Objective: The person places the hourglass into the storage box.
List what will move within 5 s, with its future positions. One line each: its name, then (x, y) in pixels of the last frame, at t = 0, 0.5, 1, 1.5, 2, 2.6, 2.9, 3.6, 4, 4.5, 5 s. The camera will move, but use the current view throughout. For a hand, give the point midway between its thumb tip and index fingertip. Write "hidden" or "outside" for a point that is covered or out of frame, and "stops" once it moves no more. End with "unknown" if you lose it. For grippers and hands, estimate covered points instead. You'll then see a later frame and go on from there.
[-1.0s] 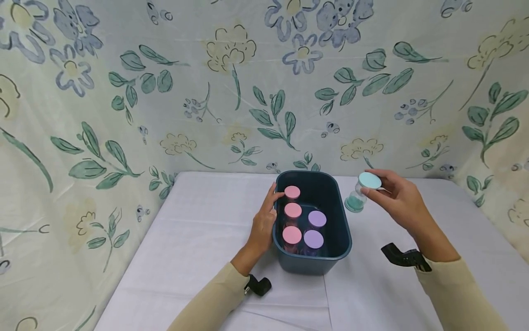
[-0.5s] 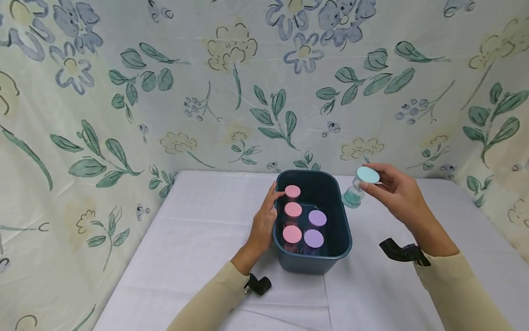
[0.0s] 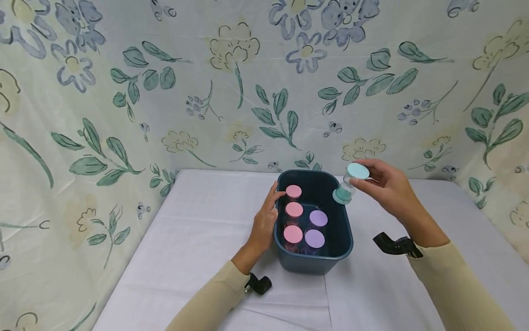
teal hourglass: (350, 184) (339, 182) (329, 185) (326, 190) (322, 193) (318, 196) (317, 199) (316, 203) stops
right hand: (358, 172) (345, 172) (333, 176) (328, 182) (324, 187) (321, 191) (320, 196) (320, 201) stops

